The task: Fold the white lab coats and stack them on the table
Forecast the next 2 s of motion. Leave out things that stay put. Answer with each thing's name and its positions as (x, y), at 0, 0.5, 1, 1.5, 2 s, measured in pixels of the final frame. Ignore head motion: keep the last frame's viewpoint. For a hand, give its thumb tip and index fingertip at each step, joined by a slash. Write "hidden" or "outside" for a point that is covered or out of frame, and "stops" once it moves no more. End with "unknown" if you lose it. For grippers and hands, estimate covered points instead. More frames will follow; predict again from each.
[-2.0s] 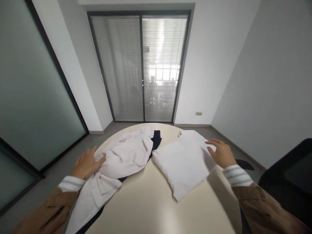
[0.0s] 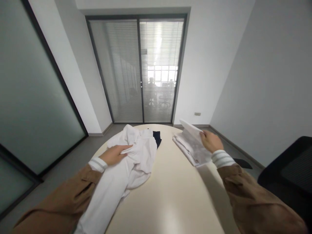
white lab coat: (122, 170) (106, 169) stops
white lab coat: (194, 140) (177, 163) (167, 157) (140, 163) (105, 172)
white lab coat: hidden hidden (206, 160) (206, 160) (183, 151)
left hand: (127, 155)/(132, 146) (140, 165)/(144, 156) (153, 185)/(148, 151) unknown
right hand: (201, 133)/(200, 134) (191, 147)/(191, 145) (171, 150)/(172, 154) (176, 129)/(173, 129) (189, 151)/(188, 152)

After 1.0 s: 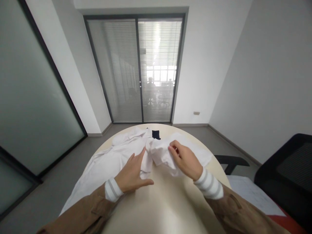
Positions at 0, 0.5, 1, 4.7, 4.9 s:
white lab coat: (166, 155) (139, 161) (105, 168) hidden hidden
white lab coat: (202, 156) (202, 156) (182, 149) (124, 158) (119, 152)
right hand: (169, 148)/(170, 151) (173, 126)/(171, 127) (187, 149)/(187, 150) (144, 157)/(151, 140) (138, 147)/(145, 137)

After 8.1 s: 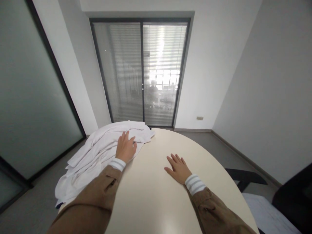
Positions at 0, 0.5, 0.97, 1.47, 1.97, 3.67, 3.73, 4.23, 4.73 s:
white lab coat: (102, 154) (101, 151) (102, 161) (123, 173) (135, 173) (154, 164) (154, 164) (158, 157) (157, 155)
left hand: (135, 144)/(135, 138) (125, 141)/(122, 134) (141, 151)/(147, 144) (161, 180)/(157, 155) (156, 163)/(157, 156) (148, 168)/(146, 152) (147, 168)/(147, 152) unknown

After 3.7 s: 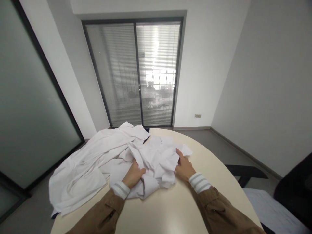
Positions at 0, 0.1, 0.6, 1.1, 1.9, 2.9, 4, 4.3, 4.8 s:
white lab coat: (152, 166) (152, 166) (156, 158) (155, 155) (155, 157) (165, 169) (166, 208) stops
right hand: (173, 166)/(177, 150) (171, 169)/(173, 151) (185, 152)/(194, 144) (170, 166)/(169, 157) (179, 155)/(181, 151) (192, 159)/(193, 167) outside/(213, 207) (198, 207)/(191, 183) (198, 208)/(195, 175)

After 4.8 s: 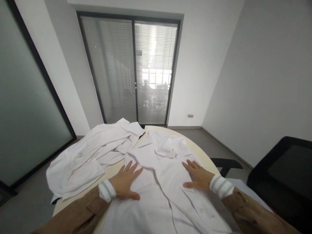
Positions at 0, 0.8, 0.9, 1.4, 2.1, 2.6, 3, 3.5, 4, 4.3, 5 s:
white lab coat: (161, 187) (161, 187) (160, 185) (159, 180) (157, 180) (158, 178) (156, 175) (150, 169) (151, 170) stops
left hand: (138, 199)/(142, 168) (141, 176)/(142, 164) (138, 159)/(141, 151) (127, 150)/(132, 146) (127, 151)/(132, 146) (129, 153)/(134, 148) (131, 152)/(134, 146) (130, 150)/(135, 144) (129, 149)/(134, 144) (128, 149)/(134, 146) (130, 145)/(130, 148)
right hand: (185, 186)/(184, 163) (183, 178)/(184, 163) (177, 161)/(181, 155) (183, 143)/(185, 144) (171, 161)/(174, 162) (190, 174)/(187, 165) (158, 140)/(159, 141) (145, 130)/(146, 127) (144, 135)/(144, 128) (144, 142)/(145, 138) (147, 140)/(148, 142)

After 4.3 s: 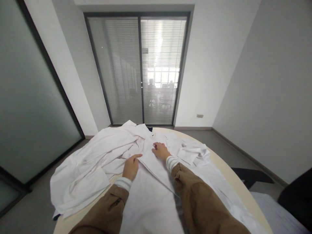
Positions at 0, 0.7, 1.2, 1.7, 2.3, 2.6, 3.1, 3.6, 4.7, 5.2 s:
white lab coat: (165, 189) (165, 188) (168, 191) (175, 200) (178, 203) (177, 204) (179, 207) (179, 207) (173, 197) (163, 188)
left hand: (135, 159)/(142, 156) (138, 155)/(137, 158) (138, 158)/(141, 156) (144, 163)/(146, 156) (160, 180)/(157, 166) (149, 173)/(148, 161) (146, 171)/(146, 162) (145, 170)/(145, 162) (148, 169)/(149, 162) (148, 168)/(153, 164)
right hand: (153, 150)/(154, 145) (156, 148)/(157, 150) (163, 152)/(163, 146) (189, 171)/(194, 173) (194, 174)/(192, 165) (195, 174)/(198, 176) (226, 207)/(213, 189) (232, 205)/(216, 191) (165, 156)/(165, 154) (153, 145)/(150, 142)

